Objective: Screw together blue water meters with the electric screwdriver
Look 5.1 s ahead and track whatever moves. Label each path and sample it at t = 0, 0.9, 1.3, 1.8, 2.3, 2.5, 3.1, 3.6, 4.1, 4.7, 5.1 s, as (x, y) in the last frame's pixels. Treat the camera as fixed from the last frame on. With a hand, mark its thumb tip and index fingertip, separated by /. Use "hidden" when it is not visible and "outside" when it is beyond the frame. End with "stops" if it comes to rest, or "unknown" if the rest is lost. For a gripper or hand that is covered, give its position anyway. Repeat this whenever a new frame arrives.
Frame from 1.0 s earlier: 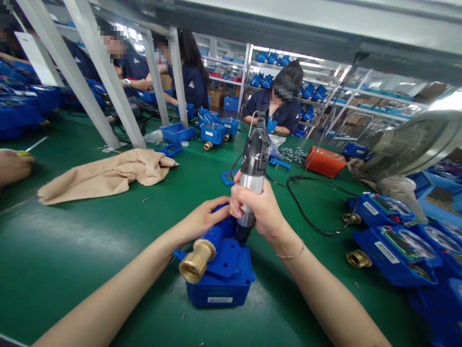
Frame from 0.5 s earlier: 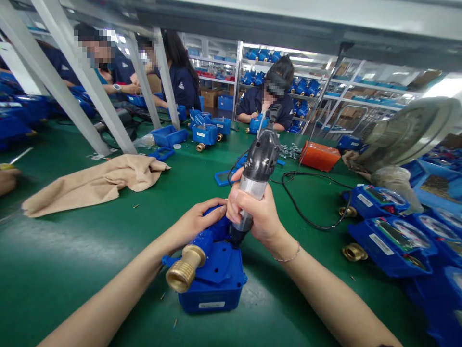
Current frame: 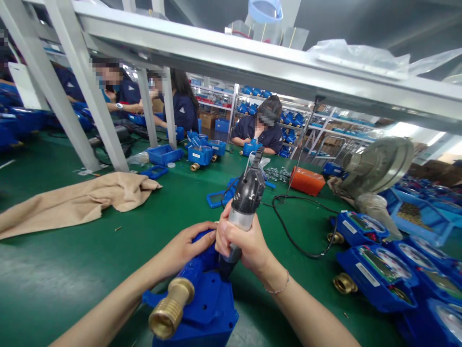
black and silver electric screwdriver: (242, 214) (233, 206) (275, 192) (283, 222) (297, 253) (282, 257) (288, 263) (287, 255) (290, 270) (290, 252) (294, 237)
blue water meter with brass fittings: (199, 299) (194, 303) (192, 300) (198, 304) (202, 307) (200, 309) (203, 314) (200, 315) (206, 309) (204, 317) (214, 329)
left hand: (217, 233)/(224, 231) (216, 235)/(220, 236) (217, 234)/(221, 233) (227, 238)/(227, 237) (233, 242)/(232, 239) (235, 247)/(234, 243) (235, 249)/(234, 242) (230, 246)/(231, 242) (233, 248)/(234, 245) (217, 265)/(230, 241) (211, 323)/(232, 289)
right hand: (217, 225)/(225, 219) (213, 220)/(219, 215) (250, 198)/(255, 186) (250, 238)/(254, 211) (267, 264)/(271, 240) (252, 266)/(258, 243) (259, 272)/(265, 259) (256, 264)/(261, 238) (262, 280)/(265, 267) (263, 270)/(268, 257) (272, 250)/(273, 239)

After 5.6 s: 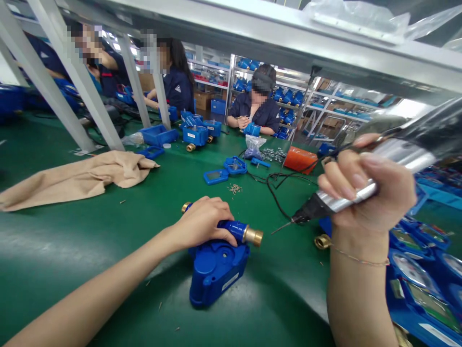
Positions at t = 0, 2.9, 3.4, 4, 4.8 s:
black and silver electric screwdriver: (383, 164) hidden hidden (223, 206) (218, 204)
blue water meter with brass fittings: (218, 258) hidden (214, 258) (208, 258) (209, 256)

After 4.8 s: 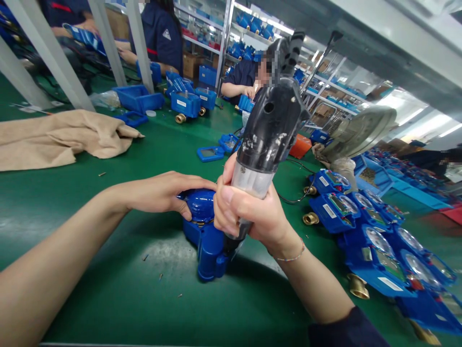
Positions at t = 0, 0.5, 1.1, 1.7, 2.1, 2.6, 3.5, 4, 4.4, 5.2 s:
black and silver electric screwdriver: (254, 173) (258, 160) (265, 178) (266, 194) (276, 193) (276, 192) (276, 192) (276, 192) (276, 192) (270, 186)
blue water meter with brass fittings: (212, 231) (214, 233) (219, 234) (214, 229) (207, 201) (203, 186) (205, 185) (204, 186) (203, 184) (204, 209)
blue meter cover with window and round cap: hidden hidden hidden hidden (212, 186) (210, 175) (214, 178) (187, 140) (211, 150) (215, 145)
left hand: (194, 214)/(219, 191) (194, 215)/(218, 191) (200, 244)/(225, 215) (188, 236)/(214, 210) (206, 191)/(211, 184) (209, 176)/(214, 148) (219, 189)/(236, 162) (205, 157)/(200, 141) (221, 145)/(215, 137) (196, 195)/(180, 182)
right hand: (214, 191)/(228, 188) (222, 181)/(229, 168) (255, 177)/(257, 176) (257, 188)/(262, 183) (257, 182)/(262, 174) (214, 205)/(225, 153) (208, 203)/(228, 162) (209, 209)/(228, 164) (208, 206)/(228, 162) (261, 182)/(263, 178)

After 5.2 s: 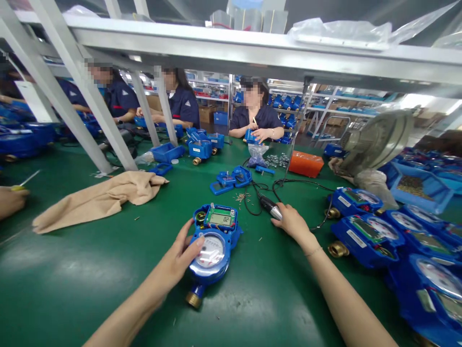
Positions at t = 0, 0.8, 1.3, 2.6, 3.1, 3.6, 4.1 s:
black and silver electric screwdriver: (280, 214) (282, 157) (248, 160) (202, 157) (187, 161) (185, 155) (263, 199)
blue water meter with brass fittings: (213, 246) (221, 254) (223, 256) (228, 269) (232, 270) (223, 269) (226, 270)
left hand: (203, 232)/(192, 220) (208, 245)/(195, 232) (208, 247)/(197, 235) (210, 266)/(196, 251) (211, 260)/(205, 244) (217, 275)/(192, 252) (215, 271)/(205, 259)
right hand: (271, 211)/(274, 206) (268, 151)/(278, 145) (239, 156)/(246, 156) (162, 105)/(183, 138) (149, 141)/(180, 155) (179, 142)/(184, 139) (259, 204)/(262, 197)

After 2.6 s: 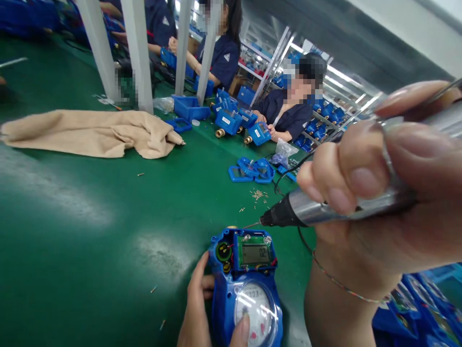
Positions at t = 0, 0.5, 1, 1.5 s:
black and silver electric screwdriver: (383, 169) (346, 164) (389, 156) (303, 218)
left hand: (228, 281)/(204, 245) (224, 268)/(214, 238) (239, 302)/(204, 249) (239, 297)/(213, 260)

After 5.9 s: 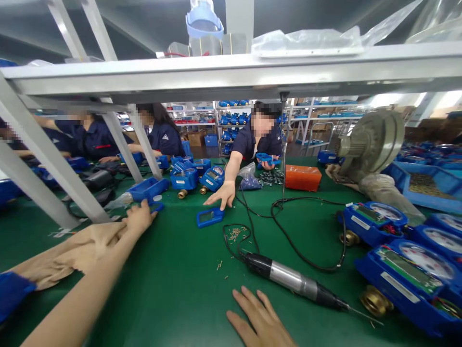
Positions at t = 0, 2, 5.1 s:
blue water meter with brass fittings: (213, 179) (222, 181) outside
right hand: (238, 337)/(229, 314) (230, 332)/(227, 307) outside

